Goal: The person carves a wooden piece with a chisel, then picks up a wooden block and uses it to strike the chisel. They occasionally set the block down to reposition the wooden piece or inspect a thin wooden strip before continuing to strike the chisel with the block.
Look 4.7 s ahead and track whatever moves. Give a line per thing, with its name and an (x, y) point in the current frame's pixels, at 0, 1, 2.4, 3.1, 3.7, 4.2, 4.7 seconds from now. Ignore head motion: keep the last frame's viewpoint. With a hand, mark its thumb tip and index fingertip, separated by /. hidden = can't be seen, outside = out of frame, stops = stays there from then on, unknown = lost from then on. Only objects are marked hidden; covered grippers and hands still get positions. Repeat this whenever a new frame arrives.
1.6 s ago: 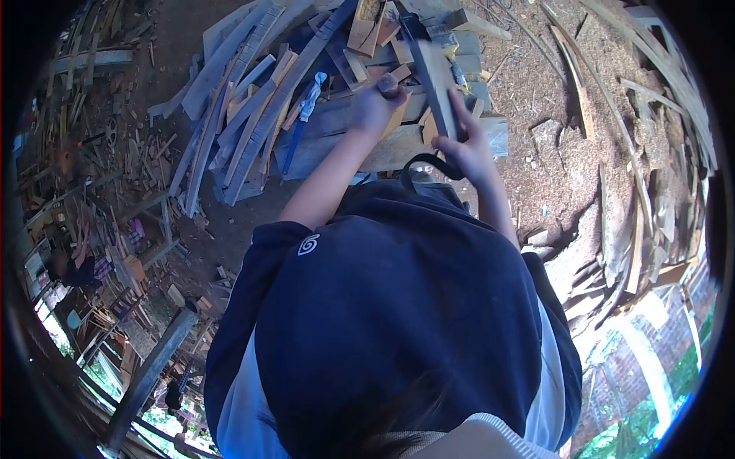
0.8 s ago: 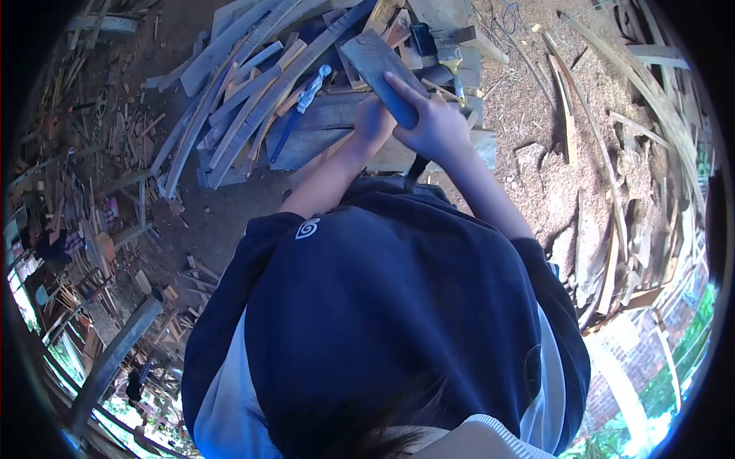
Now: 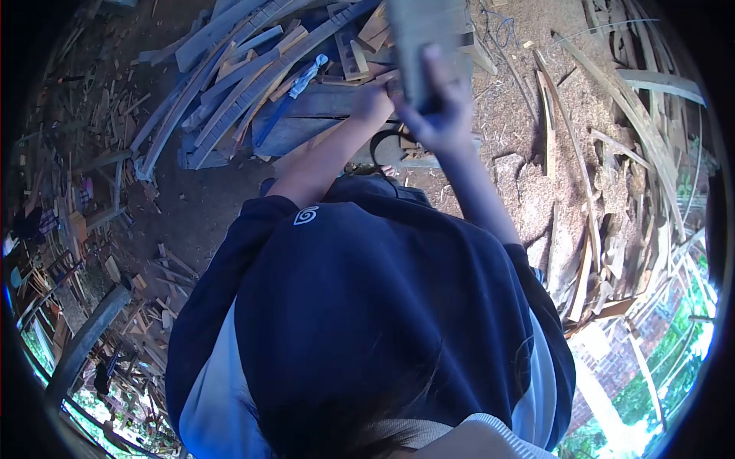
wooden-handled chisel: hidden hidden (353, 100) (365, 105) (368, 103) (372, 106) (377, 109)
grey rectangular wooden block: (425, 46) (401, 50) (470, 178) (459, 177) stops
left hand: (400, 92)/(396, 84) (405, 91)/(397, 79) (376, 102)/(375, 96) (388, 111)/(386, 106) (389, 109)/(388, 103) (392, 112)/(391, 107) (397, 114)/(397, 109)
right hand: (392, 105)/(403, 50) (395, 106)/(408, 50) (463, 163)/(460, 168) (464, 161)/(455, 161) (477, 168)/(460, 165) (474, 173)/(453, 174) (473, 175)/(449, 173)

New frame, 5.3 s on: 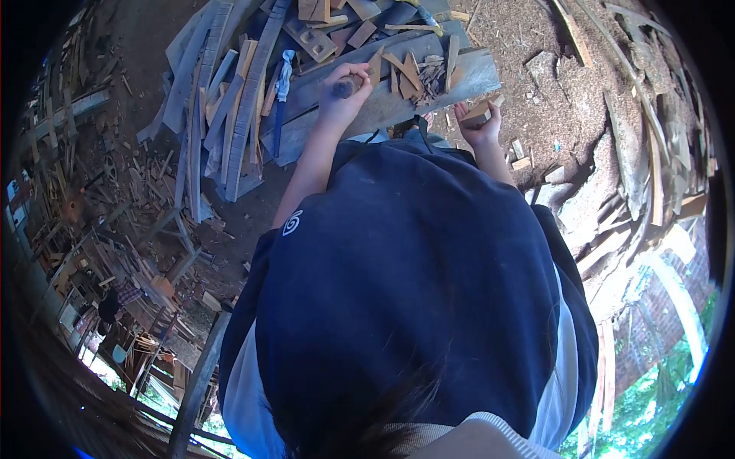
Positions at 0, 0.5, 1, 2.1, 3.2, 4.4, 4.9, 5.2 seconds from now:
wooden-handled chisel: (346, 87) (348, 75) (367, 65) hidden hidden (349, 102) (370, 116) (369, 115)
grey rectangular wooden block: (478, 112) (488, 105) (398, 36) (346, 41) (344, 61) (478, 101) (485, 102) (478, 102)
left hand: (369, 80)/(364, 76) (371, 72)/(366, 67) (383, 72)/(376, 61) (389, 63)/(390, 50) (365, 54)/(369, 43) (370, 100)/(357, 83) (382, 112)/(375, 94) (381, 109)/(372, 93)
right hand: (490, 101)/(469, 106) (470, 102)/(475, 110) (408, 106)/(441, 33) (363, 110)/(349, 33) (387, 113)/(355, 64) (465, 126)/(485, 102) (472, 124)/(493, 102) (465, 123)/(485, 99)

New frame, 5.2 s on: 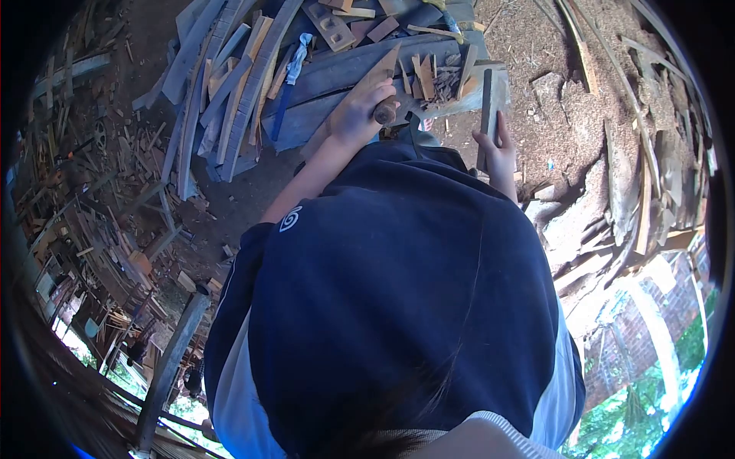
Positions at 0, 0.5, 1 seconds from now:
wooden-handled chisel: (385, 111) (384, 109) (394, 98)
grey rectangular wooden block: (491, 115) (483, 113) (470, 93)
right hand: (477, 134)/(498, 113) (469, 134)/(489, 112) (458, 124)/(478, 92)

